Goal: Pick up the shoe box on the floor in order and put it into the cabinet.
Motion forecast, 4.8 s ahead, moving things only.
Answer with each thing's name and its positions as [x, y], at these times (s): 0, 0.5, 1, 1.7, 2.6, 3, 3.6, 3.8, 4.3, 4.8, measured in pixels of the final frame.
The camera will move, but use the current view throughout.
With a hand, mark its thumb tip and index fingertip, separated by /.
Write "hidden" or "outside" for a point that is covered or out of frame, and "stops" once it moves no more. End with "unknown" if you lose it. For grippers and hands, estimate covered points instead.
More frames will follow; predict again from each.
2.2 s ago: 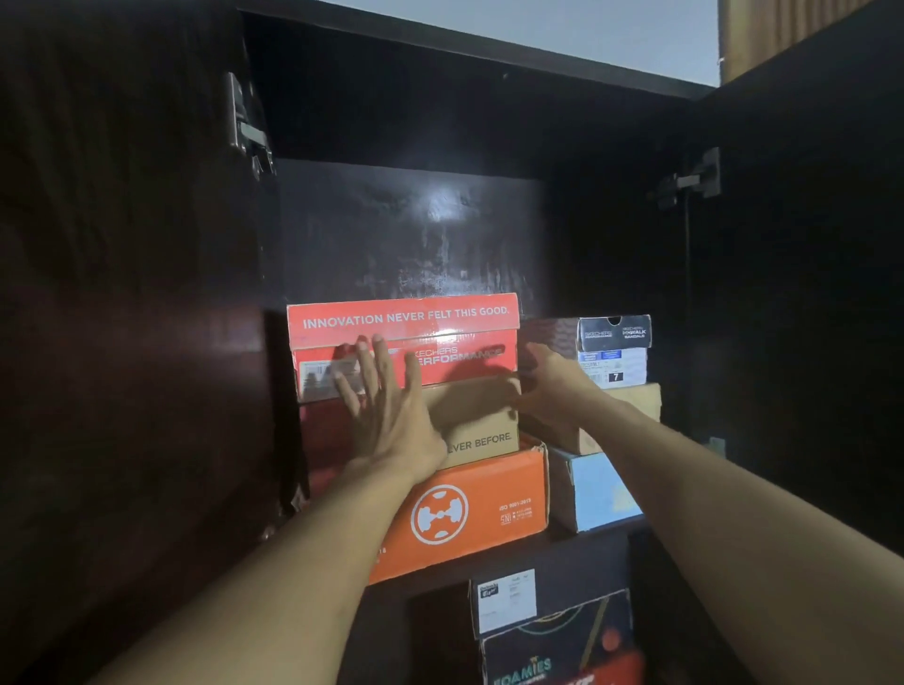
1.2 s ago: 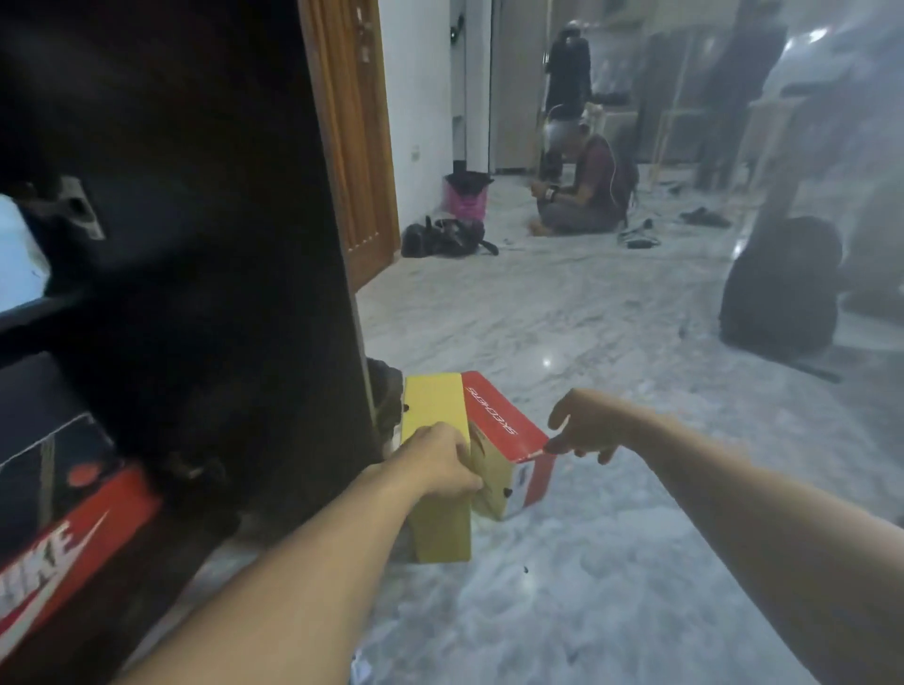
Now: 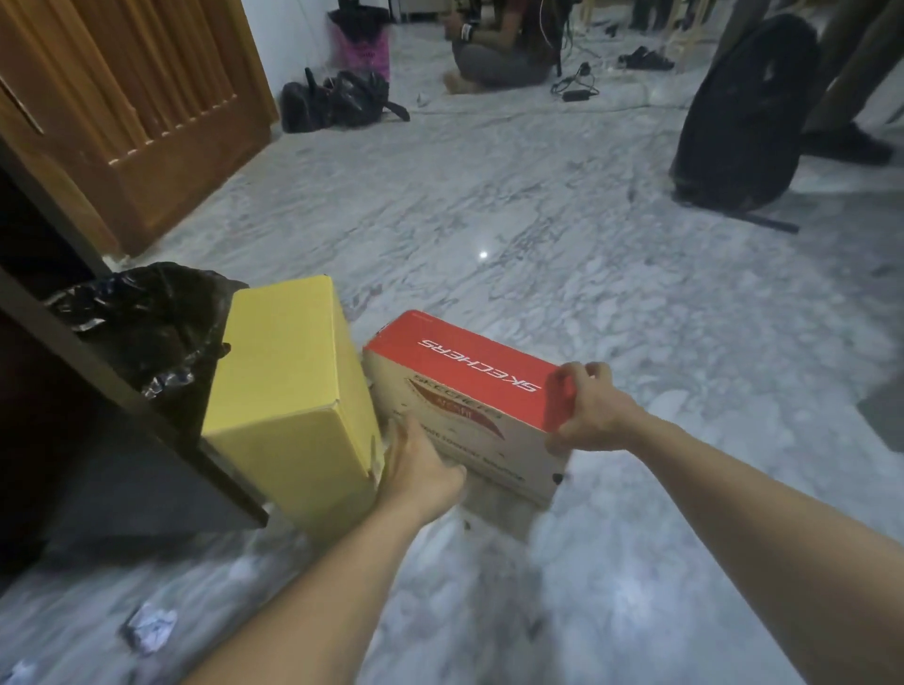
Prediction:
red and white Skechers shoe box: [469, 405] [568, 453] [563, 433] [657, 258] hidden hidden hidden hidden hidden hidden
left hand: [462, 457]/[419, 410] [481, 471]/[445, 445] [486, 462]/[477, 442] [402, 189]/[302, 196] unknown
right hand: [550, 446]/[559, 381] [683, 445]/[671, 394] [647, 425]/[678, 401] outside unknown

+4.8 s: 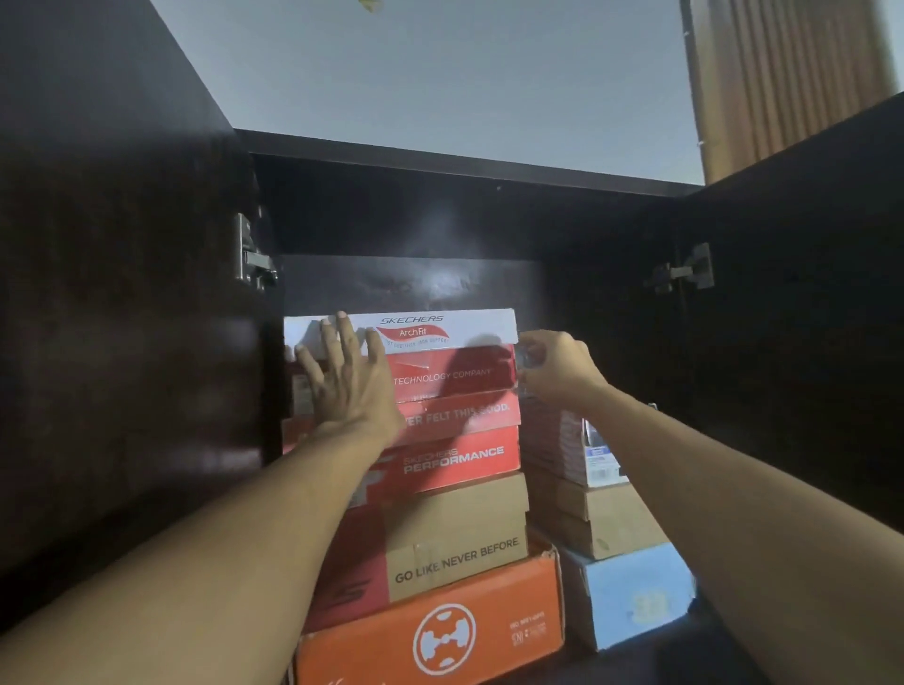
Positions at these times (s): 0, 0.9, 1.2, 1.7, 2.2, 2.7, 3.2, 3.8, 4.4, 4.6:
yellow shoe box: outside outside outside outside hidden hidden hidden hidden outside [824, 430]
left hand: [383, 412]/[365, 326] outside outside outside outside outside outside outside [726, 499]/[643, 444] [642, 376]/[602, 354]
right hand: [519, 371]/[518, 339] outside outside outside unknown

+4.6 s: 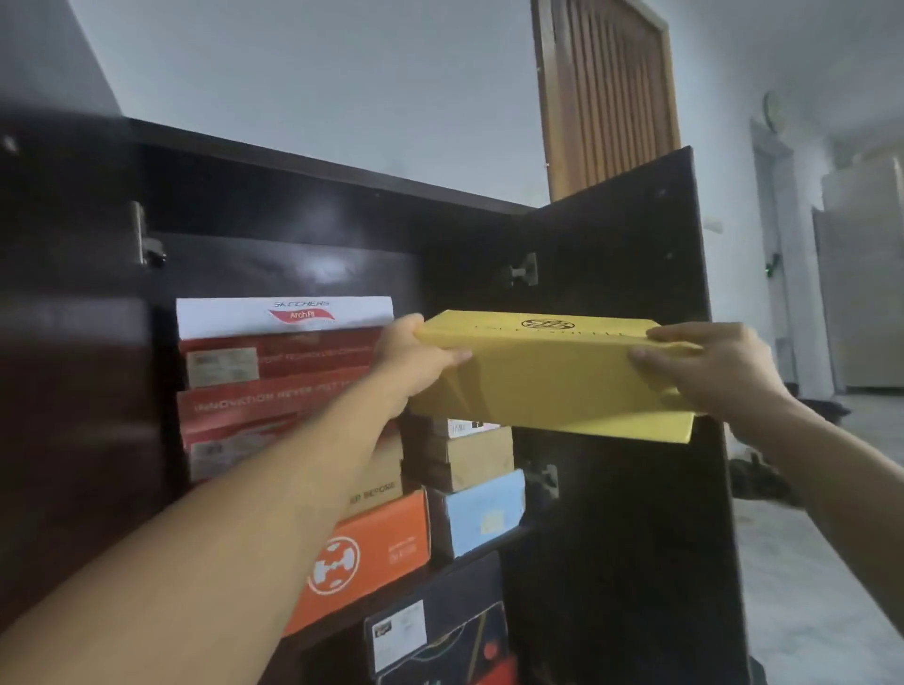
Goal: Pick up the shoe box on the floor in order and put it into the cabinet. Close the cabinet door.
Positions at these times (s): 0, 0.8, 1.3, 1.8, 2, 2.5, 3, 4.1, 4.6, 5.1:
yellow shoe box: [551, 374] [378, 263] [299, 260] [288, 264] [289, 265] [283, 282] stops
dark brown cabinet door: [636, 466] [636, 466] [636, 466] [636, 466] [636, 466] [636, 466] [636, 466] [635, 517] [619, 535] [522, 557]
left hand: [471, 348]/[448, 334] [308, 266]/[263, 200] [244, 291]/[249, 235] [271, 335]/[239, 256] [275, 344]/[241, 259] [290, 359]/[255, 278] [426, 458]/[409, 424] [668, 666]/[635, 595] [670, 635]/[609, 562] [557, 594]/[519, 534]
right hand: [628, 344]/[644, 334] [462, 261]/[471, 225] [384, 281]/[374, 257] [374, 308]/[367, 267] [373, 316]/[366, 282] [381, 331]/[370, 302] [493, 405]/[497, 390] [719, 500]/[733, 484] [693, 485]/[688, 515] [549, 501]/[551, 515]

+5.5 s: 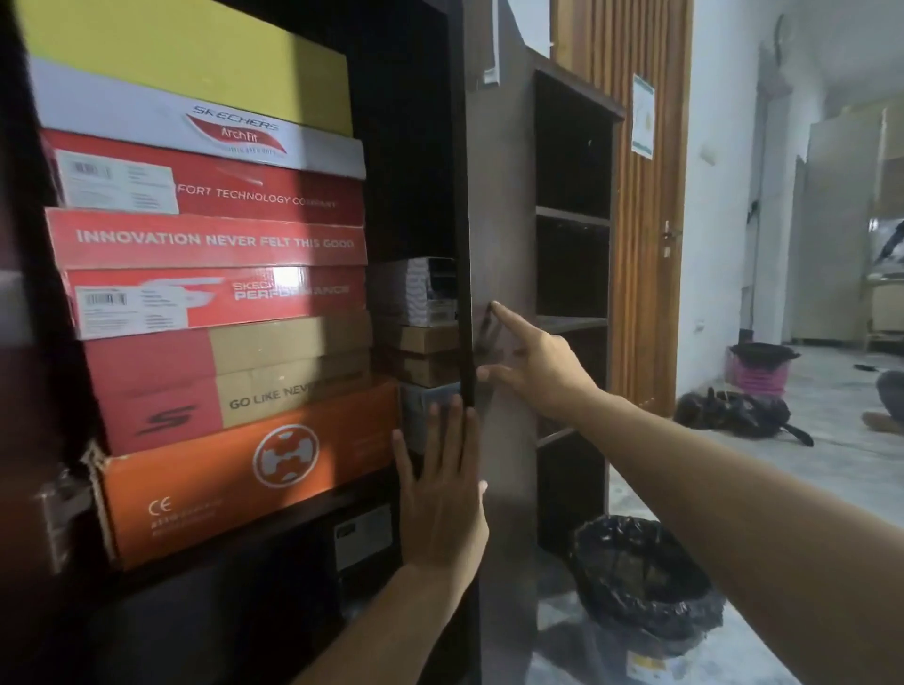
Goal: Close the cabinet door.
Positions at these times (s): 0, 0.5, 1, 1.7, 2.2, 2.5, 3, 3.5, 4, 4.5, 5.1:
dark brown cabinet door: [501, 339] [459, 315] [428, 321] [364, 439] stops
dark brown cabinet door: [21, 452] [21, 452] [21, 452] [21, 452] [21, 452] [21, 452] [74, 241] [241, 343] [241, 363] [206, 344] [188, 411]
left hand: [483, 498]/[464, 412] [434, 499]/[413, 425] [437, 449]/[380, 389] [426, 455]/[390, 418] [368, 386]/[368, 355] unknown
right hand: [480, 370]/[496, 298] [435, 372]/[450, 297] [419, 379]/[426, 300] [441, 378]/[420, 325] [363, 310]/[367, 273] [25, 12]/[101, 49] unknown

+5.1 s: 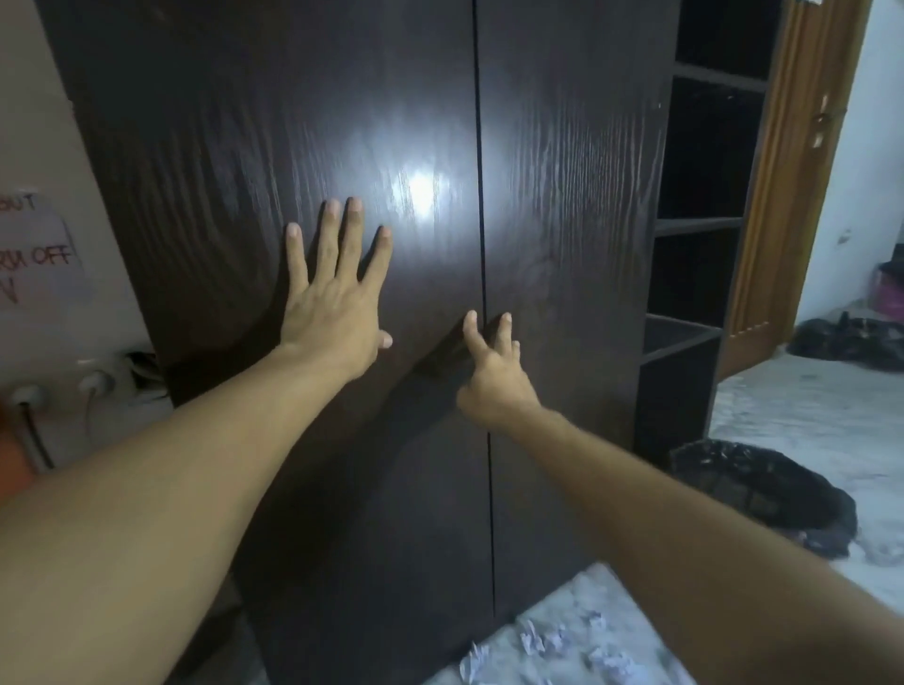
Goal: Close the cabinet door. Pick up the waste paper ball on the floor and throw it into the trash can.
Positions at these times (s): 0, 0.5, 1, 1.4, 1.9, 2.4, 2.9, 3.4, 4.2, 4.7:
dark brown cabinet door: [297, 304] [461, 565] stops
trash can with black liner: [770, 497] [770, 497] [770, 497] [770, 497] [771, 547] [728, 571] [716, 563] stops
left hand: [393, 329]/[383, 217] [527, 497]/[520, 417] [671, 539]/[660, 486] [707, 528]/[721, 492] [697, 544]/[718, 533] [651, 600]/[674, 555] outside outside outside outside
right hand: [471, 393]/[468, 311] [583, 474]/[596, 440] [750, 534]/[751, 530] [795, 540]/[771, 518] [785, 583]/[769, 559] [738, 638]/[724, 604] outside outside outside outside

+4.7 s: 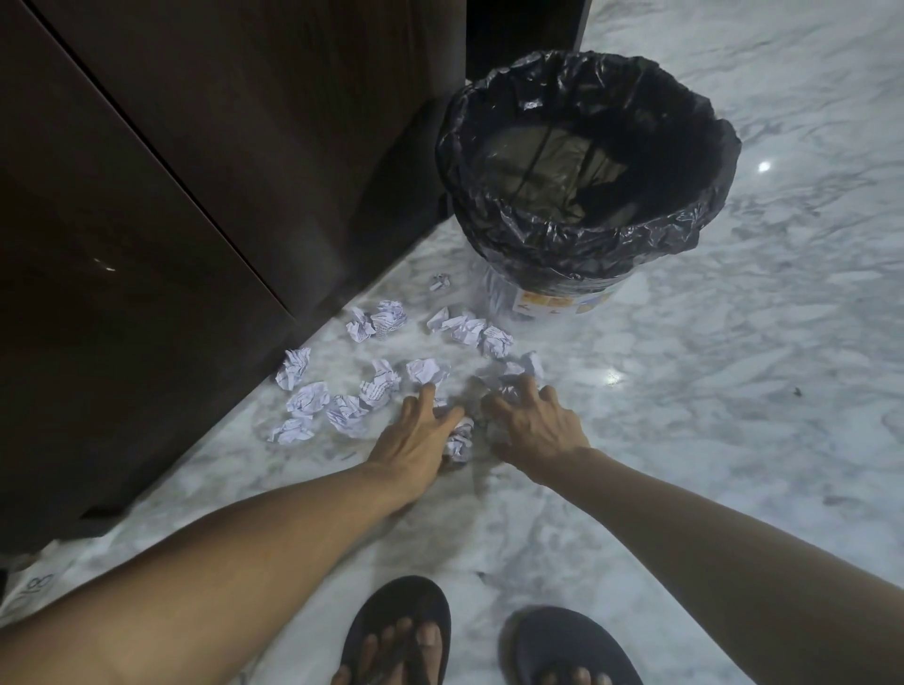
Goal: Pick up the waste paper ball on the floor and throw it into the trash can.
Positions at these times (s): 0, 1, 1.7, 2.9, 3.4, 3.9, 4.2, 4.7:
handful of crumpled paper balls: [449, 438] [460, 442] [449, 391] hidden hidden hidden hidden hidden
handful of crumpled paper balls: [504, 403] [507, 422] [521, 366] hidden hidden hidden hidden hidden
handful of crumpled paper balls: [325, 411] [325, 411] [325, 411] [325, 411] [325, 411] [325, 411] [351, 392] [363, 385]
handful of crumpled paper balls: [501, 347] [501, 347] [501, 347] [501, 347] [501, 347] [480, 335] [479, 353] [470, 329]
left hand: [416, 448]/[457, 407] [486, 480]/[477, 403] [439, 402]/[459, 373] [478, 141]/[474, 133] [386, 427]/[308, 362] [399, 420]/[325, 352] [388, 410]/[363, 378] [389, 409]/[375, 366]
right hand: [494, 440]/[486, 396] [493, 442]/[498, 405] [506, 385]/[511, 343] [555, 263]/[555, 259] [477, 392]/[497, 332] [462, 390]/[479, 318] [473, 375]/[481, 344] [457, 368]/[447, 317]

